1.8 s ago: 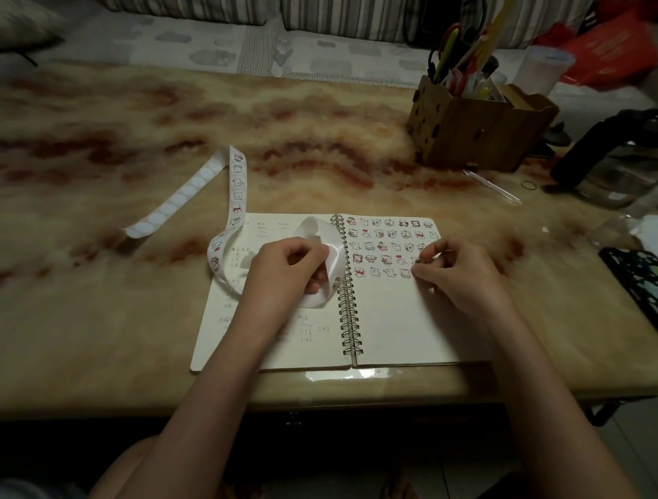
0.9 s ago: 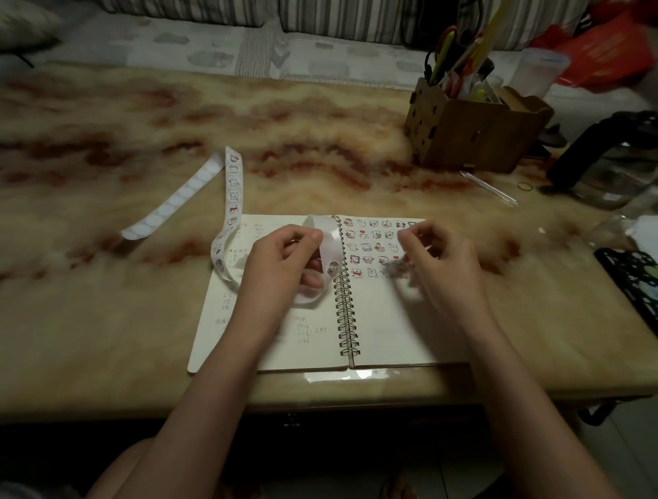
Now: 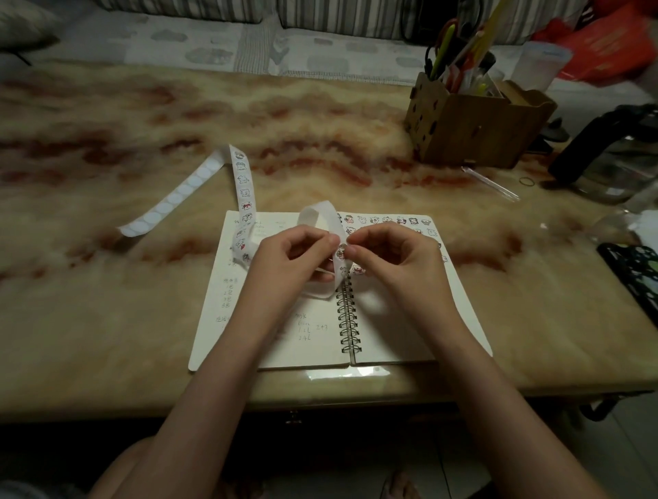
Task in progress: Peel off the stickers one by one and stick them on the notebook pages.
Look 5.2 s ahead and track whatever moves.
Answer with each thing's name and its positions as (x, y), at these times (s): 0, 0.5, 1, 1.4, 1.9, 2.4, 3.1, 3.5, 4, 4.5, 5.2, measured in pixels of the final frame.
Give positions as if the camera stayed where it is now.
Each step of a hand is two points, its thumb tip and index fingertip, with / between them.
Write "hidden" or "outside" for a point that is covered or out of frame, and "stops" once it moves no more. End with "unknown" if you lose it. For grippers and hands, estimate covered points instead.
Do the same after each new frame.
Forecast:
long white sticker backing strip: (243, 237) (237, 233) (224, 228) (220, 227) stops
round cartoon sticker: (341, 253) (338, 258) (410, 254) (423, 266) (424, 258) (420, 270) stops
left hand: (335, 238)/(342, 244) (332, 243)/(337, 249) (321, 242)/(326, 252) stops
right hand: (345, 251)/(348, 241) (346, 257)/(347, 256) (413, 248)/(413, 250) (426, 258)/(425, 264) (429, 252)/(427, 258) (425, 260)/(427, 267) (422, 262)/(421, 269) (422, 263)/(421, 268) (422, 263)/(421, 268) (418, 265)/(419, 268) (426, 264)/(431, 257)

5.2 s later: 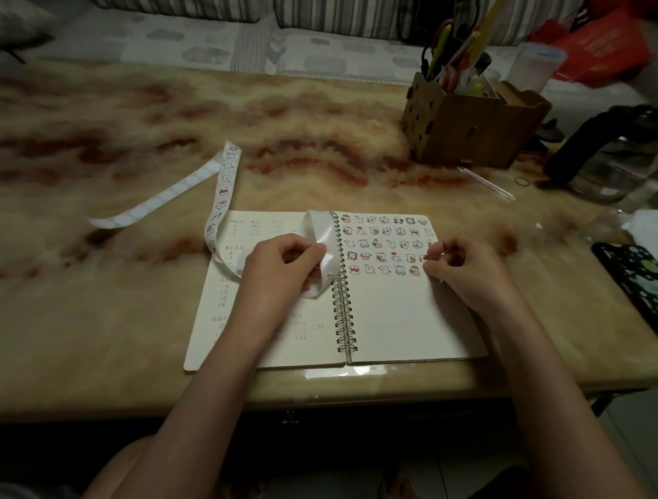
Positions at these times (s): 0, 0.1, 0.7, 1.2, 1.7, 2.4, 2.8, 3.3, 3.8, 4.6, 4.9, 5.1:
long white sticker backing strip: (213, 225) (213, 225) (229, 226) (249, 223) (250, 222) (250, 222) (235, 217) (221, 208) stops
round cartoon sticker: hidden hidden (333, 268) (332, 258) (342, 252) (342, 254) (343, 250) (430, 260) (428, 269) stops
left hand: (320, 244)/(324, 256) (320, 244)/(324, 255) (320, 232)/(325, 241) (320, 223)/(327, 226) (334, 237)/(339, 241) (335, 241)/(340, 243) (327, 239)/(329, 249) (324, 245)/(329, 253) stops
right hand: (422, 264)/(427, 256) (417, 257)/(426, 255) (424, 234)/(424, 236) (335, 260)/(343, 246) (347, 249)/(349, 241) (346, 252)/(349, 251) (349, 249)/(354, 250) (440, 257)/(437, 261) (432, 266)/(432, 267) stops

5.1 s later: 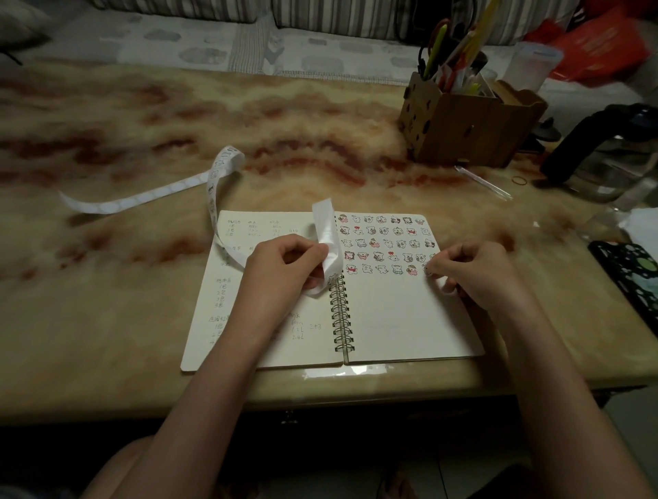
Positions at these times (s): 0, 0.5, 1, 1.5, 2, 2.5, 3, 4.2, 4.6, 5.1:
long white sticker backing strip: (213, 209) (213, 210) (209, 209) (208, 210) (218, 211) (220, 222) (202, 220) (197, 217) stops
round cartoon sticker: hidden hidden hidden hidden (332, 258) (339, 256) (342, 257) (443, 268) stops
left hand: (322, 245)/(329, 255) (322, 245)/(327, 256) (322, 246)/(327, 255) (322, 245)/(328, 254) (318, 226)/(325, 230) (331, 232)/(336, 251) (337, 244)/(342, 255) (328, 245)/(332, 258) stops
right hand: (428, 266)/(430, 269) (426, 265)/(429, 268) (422, 266)/(439, 258) (427, 261)/(442, 257) (350, 251)/(360, 242) (345, 255)/(347, 246) (347, 256)/(349, 252) (447, 262)/(447, 267) stops

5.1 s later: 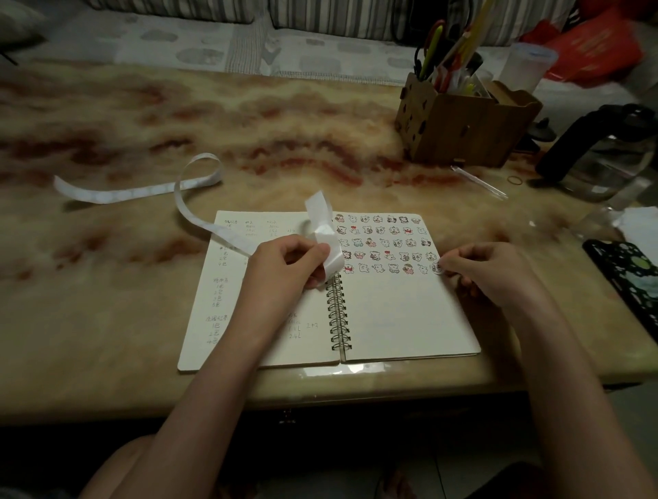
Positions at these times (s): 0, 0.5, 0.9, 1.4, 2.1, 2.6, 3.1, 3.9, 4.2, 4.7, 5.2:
round cartoon sticker: hidden hidden hidden hidden (332, 263) (332, 255) (334, 255) (355, 277) (352, 281) stops
left hand: (324, 245)/(328, 258) (324, 246)/(329, 258) (324, 245)/(328, 258) (324, 245)/(328, 258) (319, 231)/(322, 237) (321, 229)/(327, 246) (327, 240)/(331, 248) (311, 239)/(314, 249) (313, 240)/(316, 250) stops
right hand: (441, 261)/(440, 267) (439, 263)/(437, 268) (434, 264)/(439, 265) (433, 258)/(452, 258) (378, 234)/(382, 232) (337, 256)/(338, 244) (336, 256)/(339, 249) (360, 270)/(360, 275) (357, 272)/(355, 278) (355, 276)/(356, 282) (352, 274)/(353, 280)

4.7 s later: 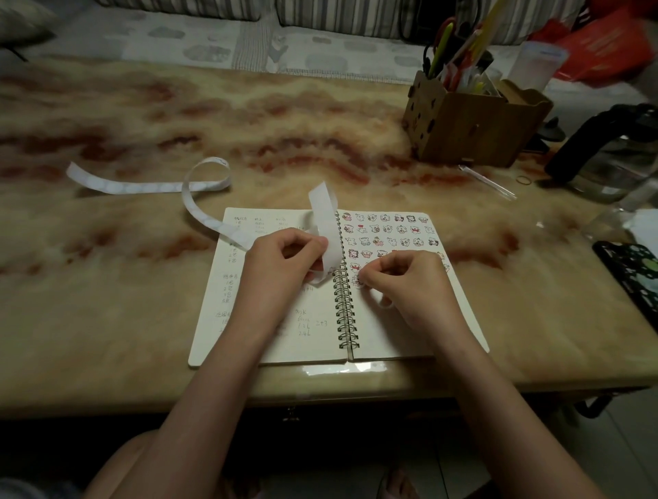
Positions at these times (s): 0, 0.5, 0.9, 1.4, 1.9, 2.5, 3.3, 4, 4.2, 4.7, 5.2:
long white sticker backing strip: (198, 214) (198, 214) (198, 215) (197, 215) (198, 216) (214, 218) (211, 217) stops
round cartoon sticker: hidden hidden hidden hidden hidden (343, 258) (340, 258) (376, 279) stops
left hand: (321, 238)/(326, 249) (322, 238)/(326, 250) (323, 239)/(327, 251) (322, 239)/(326, 250) (323, 234)/(328, 243) (329, 228)/(336, 246) (332, 241)/(334, 252) (324, 241)/(326, 255) stops
right hand: (363, 274)/(363, 280) (359, 273)/(361, 278) (357, 274)/(360, 277) (369, 271)/(376, 262) (369, 256)/(373, 259) (345, 255)/(348, 248) (343, 256)/(348, 254) (380, 273)/(382, 274) (377, 274)/(377, 273) (376, 278)/(376, 277) (372, 277)/(376, 279)

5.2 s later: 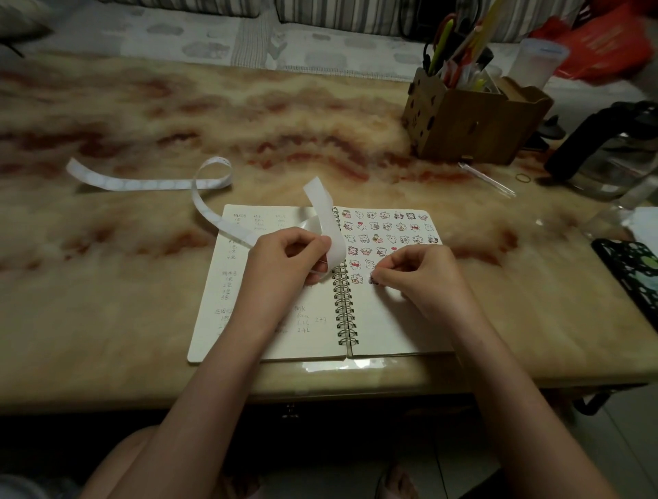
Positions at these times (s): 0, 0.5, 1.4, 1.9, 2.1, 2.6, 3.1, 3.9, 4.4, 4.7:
long white sticker backing strip: (207, 213) (205, 212) (205, 212) (205, 212) (204, 212) (211, 219) (220, 223) stops
round cartoon sticker: hidden hidden hidden hidden hidden (339, 263) (351, 256) (352, 253) (351, 255) (347, 252)
left hand: (324, 238)/(328, 250) (325, 240)/(329, 253) (325, 240)/(329, 254) (326, 239)/(330, 252) (326, 240)/(331, 252) (323, 229)/(328, 239) (329, 222)/(335, 234) (343, 239)/(351, 242) (343, 239)/(348, 243) (334, 235)/(338, 244)
right hand: (372, 274)/(375, 276) (370, 274)/(385, 260) (365, 276)/(381, 264) (368, 263)/(383, 257) (361, 261)/(383, 258) (384, 243)/(385, 244) (350, 252)/(353, 244) (356, 249)/(356, 245) (352, 252)/(356, 250) (351, 250)/(356, 250)

